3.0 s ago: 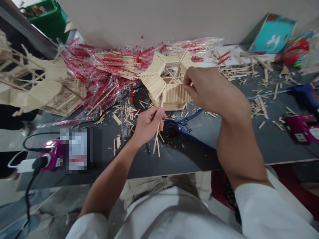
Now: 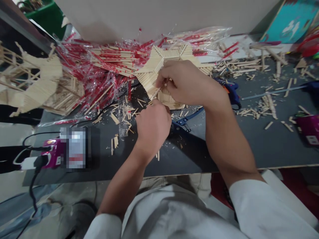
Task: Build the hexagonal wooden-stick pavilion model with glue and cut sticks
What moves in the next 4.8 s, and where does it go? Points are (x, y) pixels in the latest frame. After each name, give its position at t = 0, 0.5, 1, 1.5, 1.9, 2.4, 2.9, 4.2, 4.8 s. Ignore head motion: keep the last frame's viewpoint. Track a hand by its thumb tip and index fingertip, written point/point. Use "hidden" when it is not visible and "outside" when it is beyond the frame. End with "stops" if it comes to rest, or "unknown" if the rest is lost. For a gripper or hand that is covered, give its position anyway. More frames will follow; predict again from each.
blue cutting pliers: (183, 126) (183, 126) (183, 126) (183, 126) (183, 126) (183, 126) (183, 126) (195, 131) (183, 137)
long thin wooden stick: (155, 96) (156, 95) (153, 100) (165, 120) (168, 123) (166, 125) (166, 126) (161, 126) (159, 127)
left hand: (163, 107)/(160, 110) (165, 105)/(163, 110) (156, 110)/(153, 116) (159, 127)/(158, 125) (164, 128)/(162, 127) (164, 129)/(163, 131) (163, 129)/(162, 130) (163, 128)/(167, 132) (163, 129)/(161, 140)
right hand: (171, 86)/(160, 92) (167, 87)/(159, 93) (186, 75)/(167, 78) (172, 125)/(164, 118) (171, 124)/(170, 126) (170, 125)/(169, 127) (169, 126)/(169, 127) (199, 139)/(197, 134) (194, 149)/(190, 150)

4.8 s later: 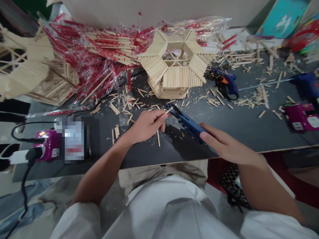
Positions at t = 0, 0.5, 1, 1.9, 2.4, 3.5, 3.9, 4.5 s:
hexagonal wooden-stick pavilion model: (175, 64) (175, 64) (175, 64) (175, 64) (175, 64) (175, 64) (175, 64) (169, 61)
blue cutting pliers: (187, 123) (183, 122) (181, 121) (178, 123) (176, 122) (189, 128) stops
long thin wooden stick: (163, 114) (163, 115) (162, 116) (162, 115) (160, 115) (158, 117) (159, 117) (155, 117)
left hand: (169, 115)/(166, 128) (168, 116)/(165, 129) (167, 116)/(165, 131) (165, 116)/(163, 131) (164, 115)/(162, 128) (161, 118)/(156, 120) (159, 113)/(158, 114) (155, 107)/(156, 105)
right hand: (199, 134)/(194, 136) (194, 133)/(189, 137) (192, 135)/(183, 134) (183, 135)/(183, 138) (182, 132)/(184, 138) (189, 139)/(200, 127) (193, 124)/(200, 105) (171, 109)/(174, 88)

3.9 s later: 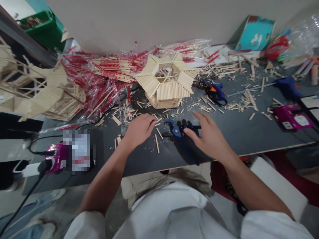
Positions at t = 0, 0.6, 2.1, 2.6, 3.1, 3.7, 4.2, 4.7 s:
hexagonal wooden-stick pavilion model: (166, 79) (161, 78) (150, 75) (143, 79) (143, 79) (146, 79) (148, 80) (150, 80)
long thin wooden stick: (155, 125) (151, 125) (148, 129) stops
left hand: (155, 121)/(155, 123) (151, 117)/(153, 115) (151, 101)/(148, 90) (133, 95)/(130, 88) (133, 95)/(131, 89) (140, 99)/(139, 91) (146, 102)/(144, 94) (151, 104)/(150, 96)
right hand: (186, 129)/(191, 112) (165, 117)/(167, 100) (185, 97)/(182, 94) (185, 97)/(181, 96) (187, 95)/(184, 92) (182, 69)/(184, 74) (175, 82)/(170, 81) (182, 95)/(179, 95)

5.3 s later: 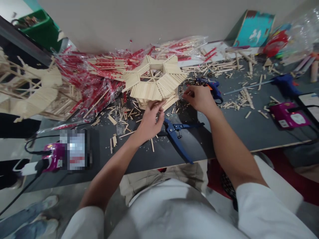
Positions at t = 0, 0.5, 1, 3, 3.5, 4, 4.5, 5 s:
hexagonal wooden-stick pavilion model: (154, 80) (158, 80) (156, 88) hidden (164, 82) (148, 80) stops
long thin wooden stick: (131, 133) (131, 133) (131, 133) (137, 114) (149, 116) (146, 112) (147, 113) (154, 73)
left hand: (163, 112)/(166, 101) (169, 115)/(173, 102) (168, 125)/(171, 118) (151, 122)/(154, 129) (152, 122)/(156, 117) (148, 112)/(153, 114) (160, 100)/(157, 81) (145, 74)/(153, 84)
right hand: (184, 96)/(184, 95) (186, 94)/(180, 93) (179, 97)/(173, 94) unknown

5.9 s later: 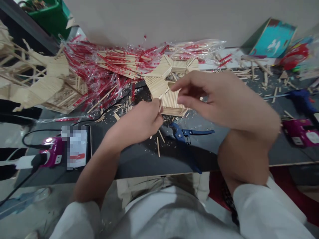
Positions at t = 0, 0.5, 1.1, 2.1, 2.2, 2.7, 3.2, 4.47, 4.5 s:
long thin wooden stick: (160, 106) (159, 116) (158, 116) (160, 100) (160, 99) (160, 99) (160, 99) (165, 125) (166, 129)
left hand: (159, 118)/(160, 118) (166, 113)/(164, 124) (165, 110)/(165, 122) (162, 109)/(160, 114) (162, 109)/(159, 114) (163, 109)/(160, 112) (163, 109)/(159, 111) (163, 132)/(158, 132) (163, 134)/(159, 134)
right hand: (181, 101)/(172, 99) (173, 92)/(168, 94) (168, 90)/(165, 94) (168, 92)/(162, 95) (170, 92)/(161, 96) (171, 91)/(162, 96) (170, 92)/(162, 95) (197, 92)/(187, 95) (193, 106)/(186, 108)

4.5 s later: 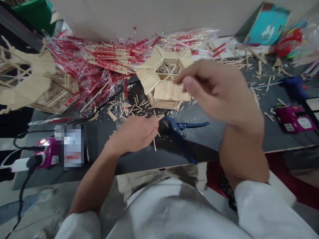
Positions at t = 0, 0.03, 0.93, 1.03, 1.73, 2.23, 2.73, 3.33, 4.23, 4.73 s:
blue cutting pliers: (179, 132) (179, 132) (179, 132) (179, 132) (179, 132) (179, 132) (179, 132) (179, 132) (181, 133) (172, 128)
long thin wooden stick: (159, 119) (160, 123) (163, 120) (163, 120) (162, 123) (150, 128) (158, 117) (164, 115) (175, 107) (159, 113)
left hand: (157, 126)/(153, 127) (157, 127)/(154, 128) (162, 123)/(159, 126) (162, 123)/(160, 129) (163, 125)/(158, 132) (159, 120)/(156, 124) (146, 107)/(155, 108) (151, 117)/(154, 112) (153, 116)/(154, 114) (154, 117)/(154, 116)
right hand: (185, 81)/(176, 86) (182, 96)/(176, 99) (165, 117)/(169, 124) (165, 118)/(169, 125) (165, 119)/(167, 125) (160, 131)/(160, 128) (165, 125)/(165, 120) (175, 117)/(175, 117) (186, 140)/(186, 128) (174, 131)/(176, 140)

